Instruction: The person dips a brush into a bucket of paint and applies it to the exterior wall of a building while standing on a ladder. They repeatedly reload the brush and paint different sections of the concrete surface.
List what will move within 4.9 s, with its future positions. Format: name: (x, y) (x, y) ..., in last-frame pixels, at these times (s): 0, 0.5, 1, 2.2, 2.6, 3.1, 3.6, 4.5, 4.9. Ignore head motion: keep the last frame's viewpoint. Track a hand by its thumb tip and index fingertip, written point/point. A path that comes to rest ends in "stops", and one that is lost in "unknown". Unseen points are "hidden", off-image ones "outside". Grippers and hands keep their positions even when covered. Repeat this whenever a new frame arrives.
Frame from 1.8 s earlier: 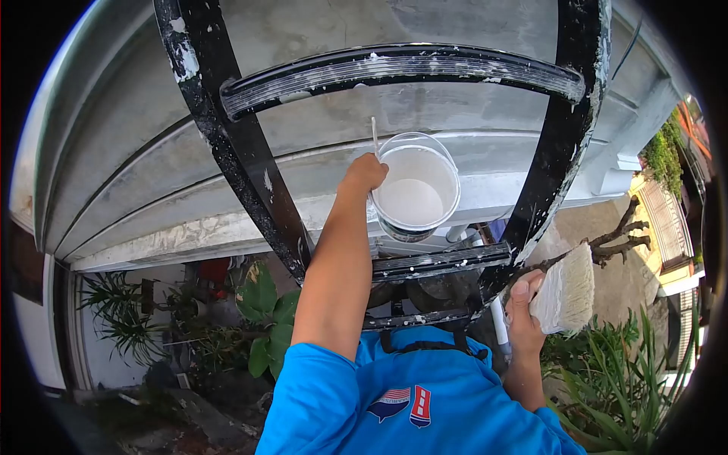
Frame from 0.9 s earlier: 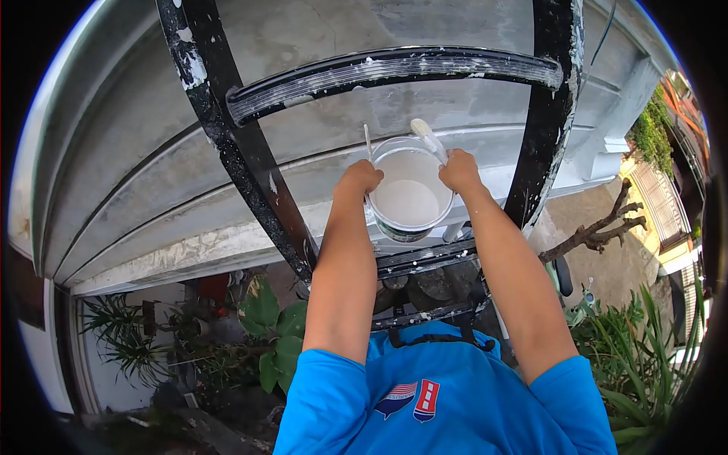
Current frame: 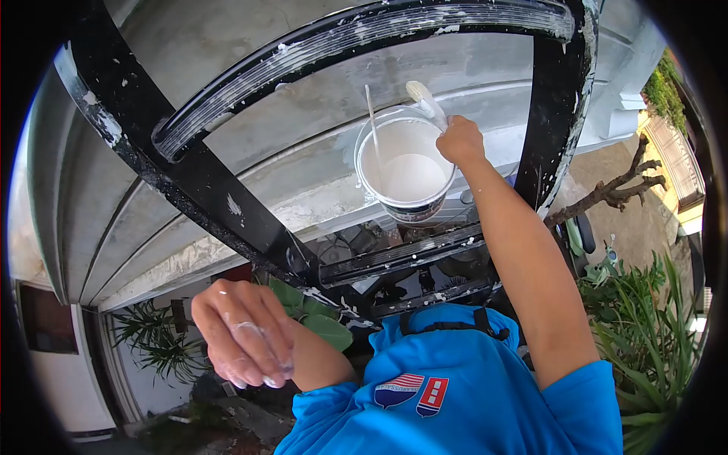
white paint bucket: (406, 168) (406, 168) (381, 179) (323, 194) stops
wide paintbrush: (431, 108) (430, 107) (405, 118) (374, 125) (371, 136) (374, 133) (385, 107) (309, 122) (290, 132)
thin white stirring stick: (373, 127) (375, 127) (368, 138) (330, 162) (331, 165) (354, 199) (345, 193) (330, 169) (306, 171)
left hand: (239, 380)/(257, 378) (345, 175)/(348, 182) (345, 194)/(344, 187) (292, 210)/(292, 210) (284, 221)/(294, 216) (290, 205)/(302, 200) (271, 195)/(281, 192) (278, 184)/(282, 184) (279, 183)/(268, 178)
right hand: (445, 139)/(449, 129) (444, 139)/(447, 130) (424, 148)/(425, 142) (380, 156)/(402, 152) (380, 167)/(400, 156) (386, 157)/(405, 151) (397, 143)/(406, 136) (334, 142)/(339, 126) (302, 148)/(308, 134)

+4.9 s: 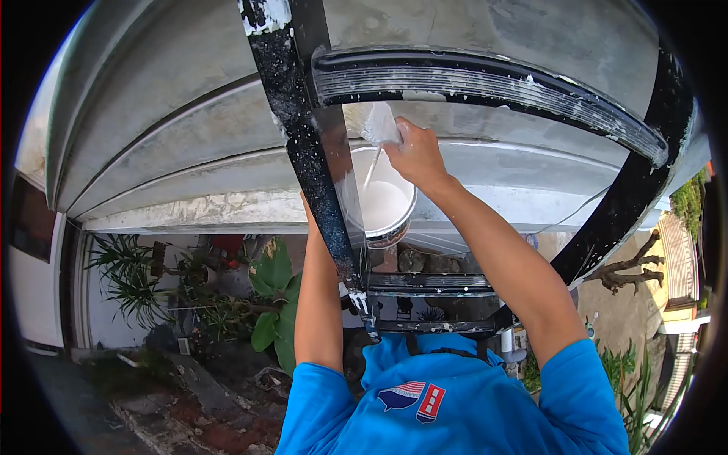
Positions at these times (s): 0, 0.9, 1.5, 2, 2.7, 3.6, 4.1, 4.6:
wide paintbrush: (379, 125) (391, 182) (387, 203) (378, 187) (398, 175) (394, 165) (414, 187) (420, 196)
thin white stirring stick: (372, 168) (352, 152) (353, 151) (353, 152) (353, 149) (345, 149) (346, 151) (350, 162)
left hand: (341, 170)/(329, 161) (329, 168)/(325, 167) (324, 168)/(312, 171) (330, 169)/(322, 172) (336, 171)/(328, 171) (338, 174)/(330, 175) (332, 174)/(324, 174) (331, 170)/(323, 171)
right hand: (386, 146)/(395, 134) (424, 170)/(415, 167) (380, 182)/(378, 182) (411, 184)/(404, 182) (422, 177)/(436, 189) (407, 171)/(410, 190) (439, 204)/(449, 209) (446, 218)/(455, 221)

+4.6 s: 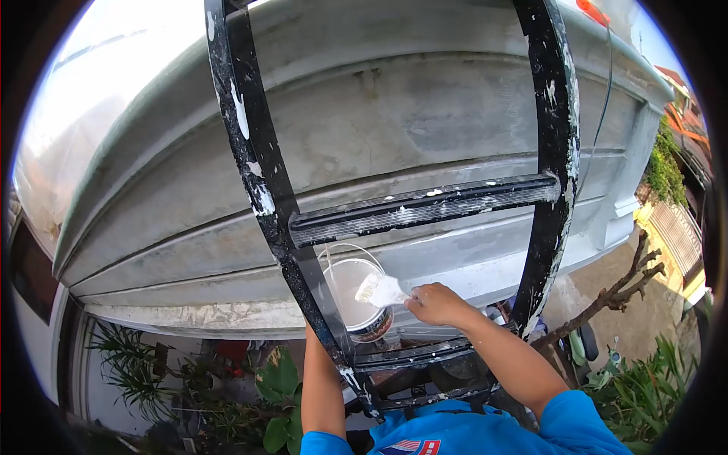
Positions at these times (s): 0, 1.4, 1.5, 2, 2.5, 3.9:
wide paintbrush: (386, 291) (402, 32) (339, 37) (483, 20) outside outside
right hand: (408, 304)/(418, 304) (455, 80)/(462, 75) (408, 84)/(415, 76) (533, 53)/(541, 65) (530, 13)/(544, 36) (454, 0)/(475, 29)

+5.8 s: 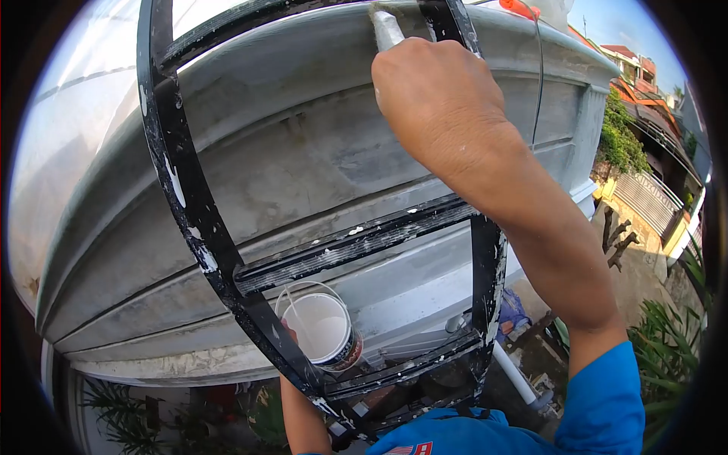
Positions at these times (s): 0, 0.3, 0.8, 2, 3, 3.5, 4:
wide paintbrush: (387, 30) (424, 46) (430, 44) (274, 91) (394, 50) (300, 97) (254, 131)
right hand: (412, 95)/(411, 90) (458, 98)/(464, 92) (463, 85)/(465, 89) (330, 106)/(337, 101) (435, 83)/(438, 69) (357, 120)/(359, 115) (298, 174)/(303, 153)

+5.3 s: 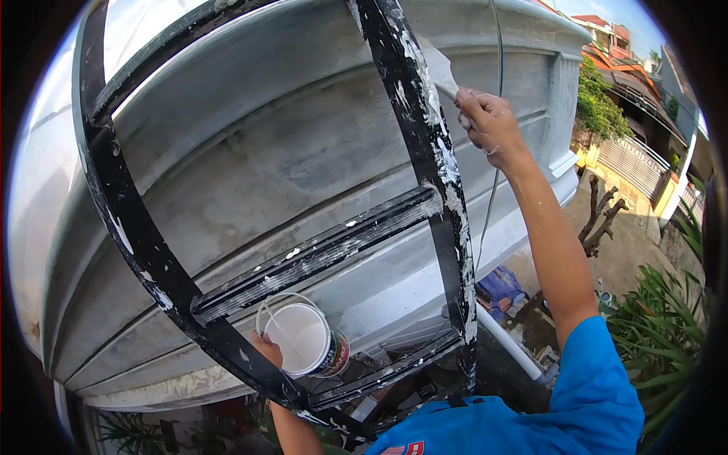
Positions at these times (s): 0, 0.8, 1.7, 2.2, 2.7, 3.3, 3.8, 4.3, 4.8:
wide paintbrush: (439, 72) (427, 72) (535, 193) (400, 335) (302, 331) (302, 341) (290, 338) (285, 317) (298, 332)
thin white stirring stick: (281, 330) (281, 329) (280, 329) (281, 331) (274, 315) stops
right hand: (459, 97)/(447, 99) (439, 110)/(430, 107) (528, 234)/(523, 227) (431, 358)/(431, 348) (327, 334)/(333, 330) (305, 331)/(302, 327) (301, 330)/(296, 326) (305, 319)/(305, 318) (313, 337)/(324, 342)

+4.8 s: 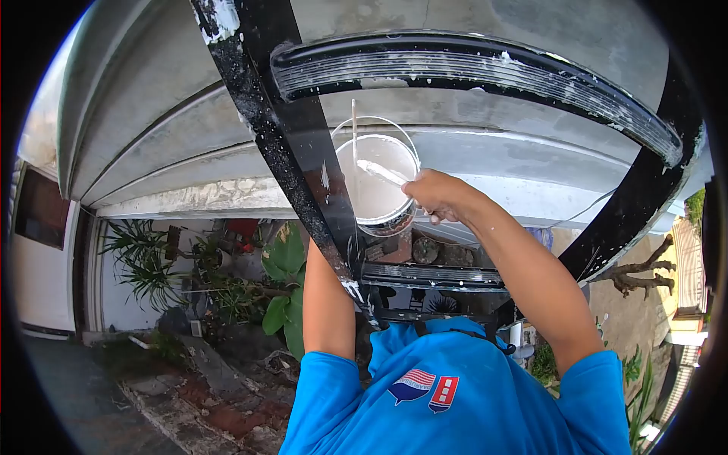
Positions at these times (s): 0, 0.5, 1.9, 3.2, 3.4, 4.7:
wide paintbrush: (386, 174) (399, 154) (430, 154) hidden hidden outside
thin white stirring stick: (355, 140) (354, 143) (357, 165) stops
right hand: (403, 188)/(411, 200) (407, 167)/(408, 175) (457, 193)/(445, 193) (625, 45)/(604, 35) (635, 49)/(619, 40) (560, 2)/outside

